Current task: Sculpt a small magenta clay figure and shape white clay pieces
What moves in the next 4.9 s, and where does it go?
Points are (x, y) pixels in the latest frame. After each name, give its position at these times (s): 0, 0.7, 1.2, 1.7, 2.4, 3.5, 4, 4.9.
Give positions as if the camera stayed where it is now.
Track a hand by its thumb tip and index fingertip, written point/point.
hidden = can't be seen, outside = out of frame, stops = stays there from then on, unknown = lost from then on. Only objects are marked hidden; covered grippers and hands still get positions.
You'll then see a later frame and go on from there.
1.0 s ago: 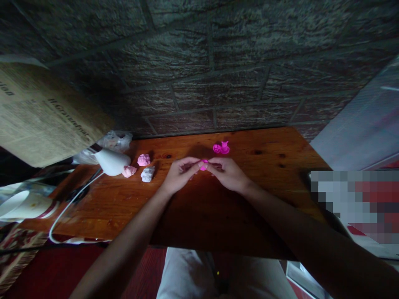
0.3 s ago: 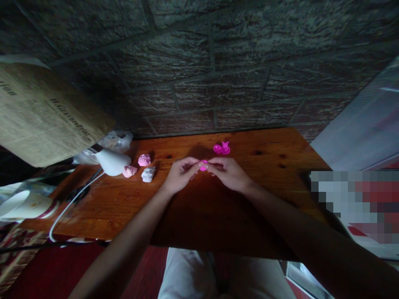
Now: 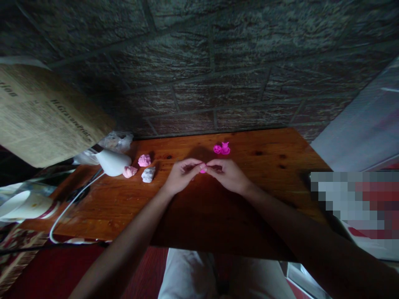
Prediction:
left hand: (206, 167)/(205, 166) (205, 166)/(203, 167) (204, 165)/(203, 165) (203, 165)/(203, 165) (204, 166)/(204, 165) (204, 165)/(205, 165) (204, 167)/(204, 165) (187, 152)/(187, 150)

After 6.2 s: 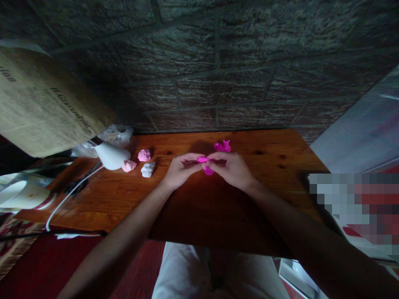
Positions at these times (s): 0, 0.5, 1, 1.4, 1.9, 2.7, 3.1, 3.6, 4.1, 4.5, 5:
flat magenta clay disc: (209, 171) (209, 171) (208, 171) (206, 163) (204, 160) (206, 163) (206, 159) (204, 156) (205, 157) stops
magenta clay lump: (203, 159) (201, 162) (183, 152) (178, 156) stops
left hand: (206, 167)/(205, 158) (202, 164)/(202, 161) (187, 154)/(185, 150) (191, 153)/(191, 154) (203, 161)/(203, 159) (205, 161)/(203, 162) (205, 163)/(204, 163) (204, 160)/(203, 159) (203, 159)/(203, 158) (205, 163)/(205, 162) (204, 162)/(203, 157)
right hand: (207, 164)/(203, 162) (206, 163)/(200, 163) (208, 170)/(210, 169) (203, 166)/(204, 167) (205, 162)/(201, 159) (205, 160)/(202, 162) (206, 155)/(203, 160) stops

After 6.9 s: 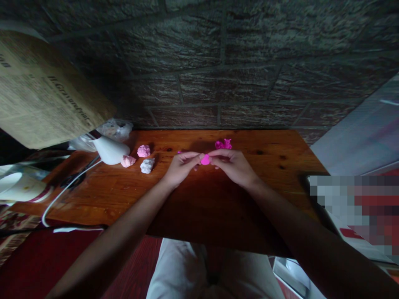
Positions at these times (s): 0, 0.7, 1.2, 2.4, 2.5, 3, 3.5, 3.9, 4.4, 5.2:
flat magenta clay disc: (205, 159) (205, 159) (206, 161) (211, 169) stops
magenta clay lump: (180, 152) (180, 152) (180, 152) (180, 152) (172, 149) (203, 156) (202, 155) (204, 160) (184, 146) (201, 158)
small magenta clay piece: hidden hidden hidden hidden hidden hidden hidden hidden (243, 127) (229, 141)
left hand: (206, 157)/(207, 158) (203, 153)/(205, 158) (205, 159)/(204, 153) (182, 146)/(176, 136) (180, 149)/(177, 142) (206, 164)/(202, 155) (206, 163)/(206, 159) (208, 166)/(206, 160) (184, 143)/(182, 142) (205, 165)/(203, 153)
right hand: (208, 159)/(205, 156) (207, 159)/(204, 156) (207, 160)/(205, 155) (216, 158)/(212, 160) (216, 157)/(212, 159) (207, 161)/(203, 158) (208, 156)/(204, 150) (208, 161)/(204, 162) (239, 128)/(236, 127) (205, 163)/(200, 158)

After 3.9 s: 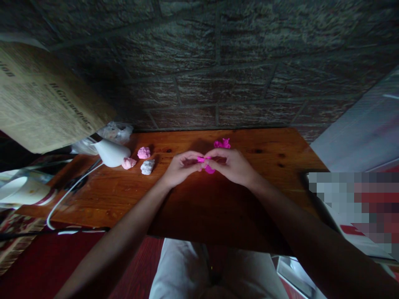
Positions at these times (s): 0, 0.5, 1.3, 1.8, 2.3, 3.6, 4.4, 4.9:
magenta clay lump: (201, 159) (182, 146) (199, 157) (178, 144) (181, 153) (178, 152) stops
small magenta clay piece: hidden (240, 126) (225, 140) (216, 149) (203, 156) (202, 156) (201, 160) (200, 155)
left hand: (206, 165)/(204, 159) (182, 144)/(180, 143) (203, 165)/(201, 153) (180, 143)/(180, 143) (187, 153)/(185, 145) (202, 159)/(203, 149) (200, 160)/(205, 161) (205, 160)/(210, 157)
right hand: (206, 161)/(202, 161) (236, 127)/(233, 126) (203, 163)/(198, 158) (209, 151)/(208, 150) (206, 158)/(204, 153) (204, 155)/(201, 152) (202, 162)/(200, 157) (201, 161)/(201, 154)

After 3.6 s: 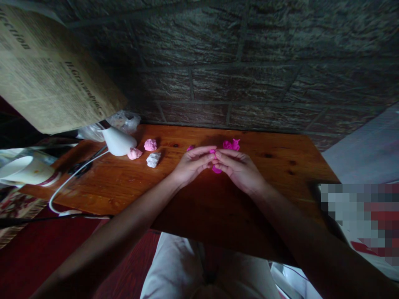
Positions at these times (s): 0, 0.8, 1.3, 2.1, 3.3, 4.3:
left hand: (214, 159)/(215, 149) (213, 160)/(217, 161) (216, 160)/(221, 157) (215, 157)/(219, 156) (214, 155)/(219, 153) (213, 156)/(221, 158)
right hand: (217, 155)/(213, 152) (214, 162)/(211, 157) (213, 161)/(212, 153) (213, 159)/(211, 153) (216, 161)/(211, 156) (212, 165)/(207, 166)

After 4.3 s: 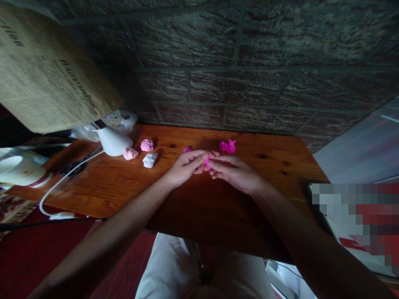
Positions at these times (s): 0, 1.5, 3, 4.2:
small magenta clay piece: (207, 162) (208, 157) (205, 155) (235, 150)
left hand: (209, 156)/(217, 158) (212, 161)/(215, 160) (211, 157)/(219, 156) (217, 146)/(217, 143)
right hand: (208, 165)/(204, 165) (207, 165)/(205, 166) (207, 163)/(202, 164) (229, 154)/(230, 153)

